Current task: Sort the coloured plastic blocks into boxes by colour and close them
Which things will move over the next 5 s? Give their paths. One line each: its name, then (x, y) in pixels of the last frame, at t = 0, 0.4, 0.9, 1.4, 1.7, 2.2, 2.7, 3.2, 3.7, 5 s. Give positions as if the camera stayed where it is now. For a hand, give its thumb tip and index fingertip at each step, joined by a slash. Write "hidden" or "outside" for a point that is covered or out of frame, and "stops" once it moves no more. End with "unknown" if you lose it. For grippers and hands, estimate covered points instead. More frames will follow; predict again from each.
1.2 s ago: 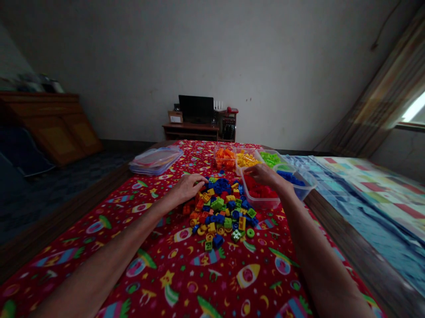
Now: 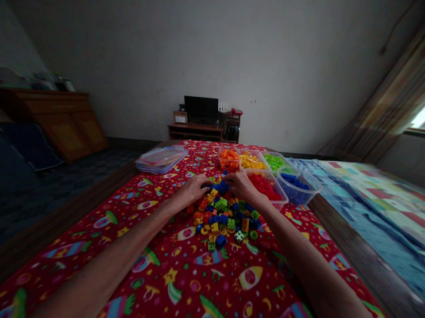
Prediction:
pile of mixed coloured blocks: (224, 214) (224, 214) (224, 214) (224, 214) (224, 214) (224, 214) (224, 214) (224, 214) (224, 214) (217, 205)
small blue block: hidden (223, 183) (245, 164) hidden hidden hidden hidden hidden hidden hidden
small blue block: hidden hidden hidden hidden hidden (216, 180) (278, 161) hidden hidden hidden
left hand: (209, 188)/(213, 186) (212, 187)/(210, 181) (212, 177)/(211, 179) (205, 187)/(208, 184) (207, 187)/(210, 184) (216, 178)/(217, 184) (201, 187)/(202, 189) (212, 182)/(206, 182) (221, 185)/(213, 185) (232, 211)/(234, 210)
right hand: (231, 186)/(225, 189) (225, 184)/(219, 184) (247, 167)/(241, 165) (286, 165)/(284, 162) (256, 167)/(251, 168) (219, 184)/(218, 184) (279, 162)/(278, 162) (259, 163)/(254, 161) (219, 189)/(220, 190) (286, 173)/(284, 171)

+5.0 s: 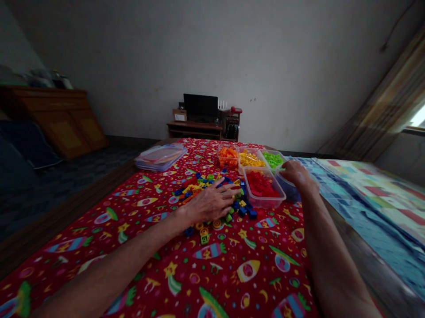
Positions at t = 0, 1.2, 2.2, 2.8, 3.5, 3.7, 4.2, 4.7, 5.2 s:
light green block: hidden hidden (209, 191) (270, 149) hidden hidden hidden hidden hidden
left hand: (230, 208)/(233, 207) (203, 191)/(202, 189) (214, 182)/(213, 185) (213, 184)/(213, 187) (210, 192)/(215, 190) (205, 189)/(210, 190) (206, 200)/(210, 196) (213, 188)/(213, 185) (217, 182)/(213, 186)
right hand: (284, 171)/(282, 169) (225, 187)/(224, 189) (210, 195)/(220, 201) (269, 148)/(275, 150) (232, 180)/(231, 185) (227, 188)/(227, 192) (222, 191)/(216, 186) (224, 186)/(213, 181) (216, 189)/(213, 180)

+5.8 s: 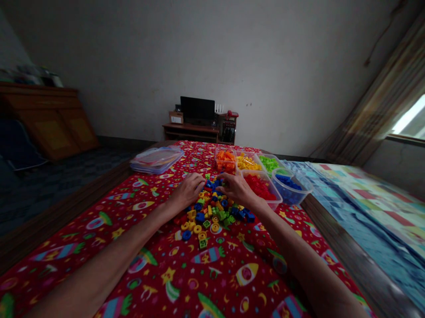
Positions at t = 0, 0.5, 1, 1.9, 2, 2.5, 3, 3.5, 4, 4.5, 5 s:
handful of blue and green blocks: (218, 183) (273, 160) hidden hidden hidden hidden hidden hidden hidden hidden hidden
small blue block: hidden hidden hidden hidden hidden (211, 187) (214, 184) (231, 172) hidden hidden hidden
left hand: (206, 183)/(207, 185) (206, 190)/(210, 186) (206, 189)/(210, 185) (203, 186)/(209, 179) (205, 190)/(210, 182) (209, 190)/(207, 189) (213, 182)/(211, 184) (201, 183)/(200, 185) (198, 190)/(199, 192) (205, 191)/(204, 194) (214, 213)/(216, 211)
right hand: (218, 189)/(216, 181) (269, 165)/(270, 159) (281, 161)/(280, 161) (234, 177)/(228, 178) (223, 184)/(217, 182) (220, 190)/(213, 188) (215, 190)/(208, 180) (233, 175)/(227, 169) (288, 167)/(285, 163) (226, 199)/(227, 203) (221, 215)/(221, 208)

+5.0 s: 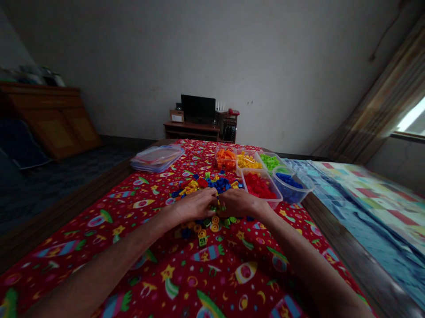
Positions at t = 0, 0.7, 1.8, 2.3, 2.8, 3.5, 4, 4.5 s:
long red block: hidden hidden (203, 184) (207, 185) (207, 185) (199, 178) (210, 185) (212, 182)
left hand: (214, 212)/(216, 209) (217, 181)/(215, 184) (190, 178)/(192, 177) (199, 172)/(208, 173) (214, 189)/(213, 173) (209, 180)/(207, 181) (212, 182)/(210, 187) (213, 184)/(212, 184)
right hand: (221, 213)/(221, 207) (224, 191)/(222, 189) (232, 181)/(231, 186) (228, 189)/(224, 193) (219, 194)/(214, 186) (224, 187)/(218, 179) (219, 193)/(215, 188) (218, 190)/(216, 181)

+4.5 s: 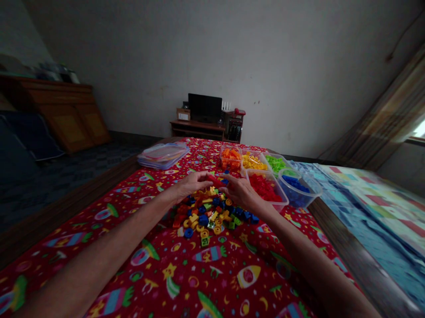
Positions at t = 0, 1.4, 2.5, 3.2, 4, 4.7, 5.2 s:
left hand: (217, 184)/(216, 183) (202, 186)/(205, 187) (199, 192)/(196, 189) (208, 181)/(209, 183) (202, 183)/(206, 185) (193, 197)/(203, 188) (200, 195)/(202, 195)
right hand: (222, 189)/(220, 181) (225, 191)/(224, 196) (218, 187)/(212, 180) (214, 188)/(213, 191) (242, 159)/(238, 161) (211, 189)/(211, 191) (212, 186)/(213, 187)

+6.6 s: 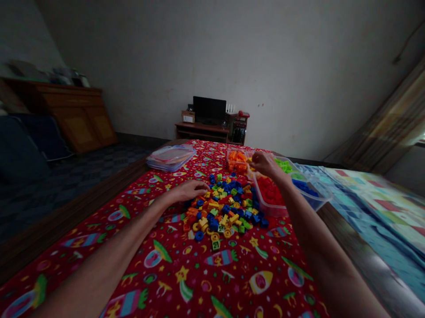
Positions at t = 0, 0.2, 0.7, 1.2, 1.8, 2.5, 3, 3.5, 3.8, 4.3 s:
left hand: (209, 193)/(210, 193) (208, 192)/(210, 193) (208, 194)/(210, 193) (205, 192)/(208, 192) (206, 200)/(208, 199) (212, 192)/(211, 189) (209, 185)/(209, 182) (205, 183)/(209, 179) (204, 183)/(208, 180) (204, 186)/(207, 184)
right hand: (252, 163)/(251, 163) (260, 153)/(260, 152) (226, 178)/(224, 179) (231, 185)/(225, 185) (225, 196)/(222, 195) (223, 186)/(219, 186) (228, 186)/(227, 188) (241, 151)/(242, 155) (231, 169)/(231, 175) (223, 190)/(219, 185)

